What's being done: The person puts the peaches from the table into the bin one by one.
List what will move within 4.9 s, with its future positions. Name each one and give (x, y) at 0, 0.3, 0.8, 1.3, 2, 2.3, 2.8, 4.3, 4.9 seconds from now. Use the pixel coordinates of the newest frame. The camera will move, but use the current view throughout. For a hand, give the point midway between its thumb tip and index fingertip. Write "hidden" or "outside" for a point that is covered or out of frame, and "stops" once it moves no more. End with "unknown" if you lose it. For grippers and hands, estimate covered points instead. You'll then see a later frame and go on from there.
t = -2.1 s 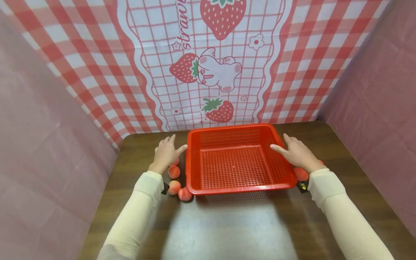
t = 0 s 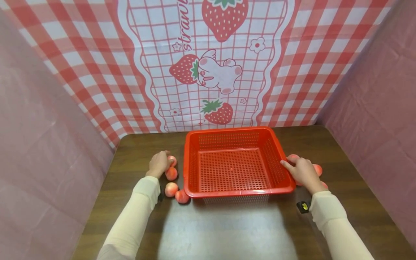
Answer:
pale pink peach: (172, 161) (171, 161) (170, 162) (169, 159) (173, 146) (176, 141) (184, 135) (208, 145) (209, 153)
left hand: (176, 156) (176, 157) (176, 162) (174, 158) (177, 143) (181, 138) (189, 132) (209, 143) (210, 152)

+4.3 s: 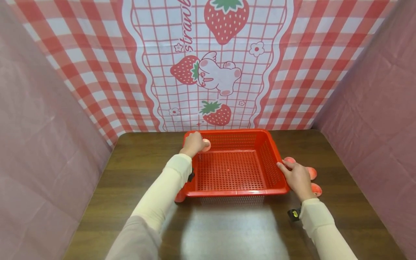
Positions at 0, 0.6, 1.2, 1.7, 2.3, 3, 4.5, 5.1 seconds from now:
pale pink peach: (205, 145) (206, 153) stops
left hand: (207, 143) (208, 152) (209, 153) (210, 152) (215, 147) (208, 138) (179, 149) (175, 159)

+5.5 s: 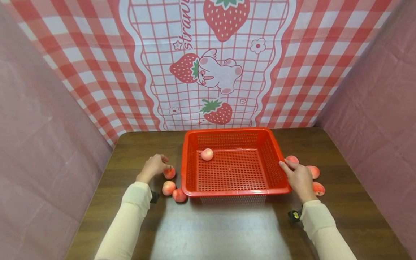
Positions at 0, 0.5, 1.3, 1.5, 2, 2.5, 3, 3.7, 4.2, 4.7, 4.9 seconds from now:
orange-red peach: (169, 172) (169, 172) (170, 172) (170, 172) (169, 169) (168, 163) (168, 157) (166, 150) (167, 145) (174, 138) (176, 137)
left hand: (175, 163) (173, 168) (173, 169) (174, 169) (172, 166) (171, 160) (171, 155) (170, 147) (171, 142) (177, 137) (179, 135)

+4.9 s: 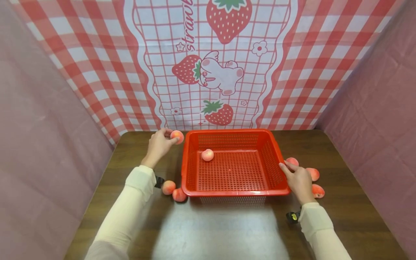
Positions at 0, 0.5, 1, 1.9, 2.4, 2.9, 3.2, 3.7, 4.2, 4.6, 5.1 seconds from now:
orange-red peach: (177, 137) (185, 135) (197, 134) (210, 137) (217, 142) (219, 149) (220, 151) stops
left hand: (180, 135) (189, 133) (200, 131) (215, 136) (221, 141) (223, 147) (224, 149) (223, 152) (224, 154) (223, 152) (221, 148)

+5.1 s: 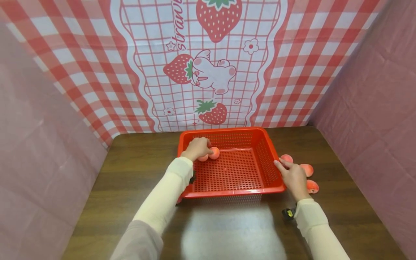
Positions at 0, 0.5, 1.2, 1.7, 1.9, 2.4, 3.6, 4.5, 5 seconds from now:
left hand: (216, 148) (212, 143) (194, 140) (186, 146) (182, 149) (178, 159) (173, 179) (171, 187) (168, 190)

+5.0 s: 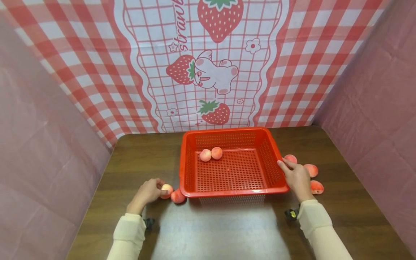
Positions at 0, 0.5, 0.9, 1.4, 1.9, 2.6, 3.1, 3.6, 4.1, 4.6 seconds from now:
yellow-pink peach: (166, 191) (167, 190) (167, 185) (165, 175) (165, 167) (169, 155) (174, 150) (180, 147) (187, 143) (193, 142)
left hand: (171, 189) (172, 187) (172, 182) (169, 172) (168, 164) (172, 152) (178, 147) (185, 143) (191, 140) (197, 139)

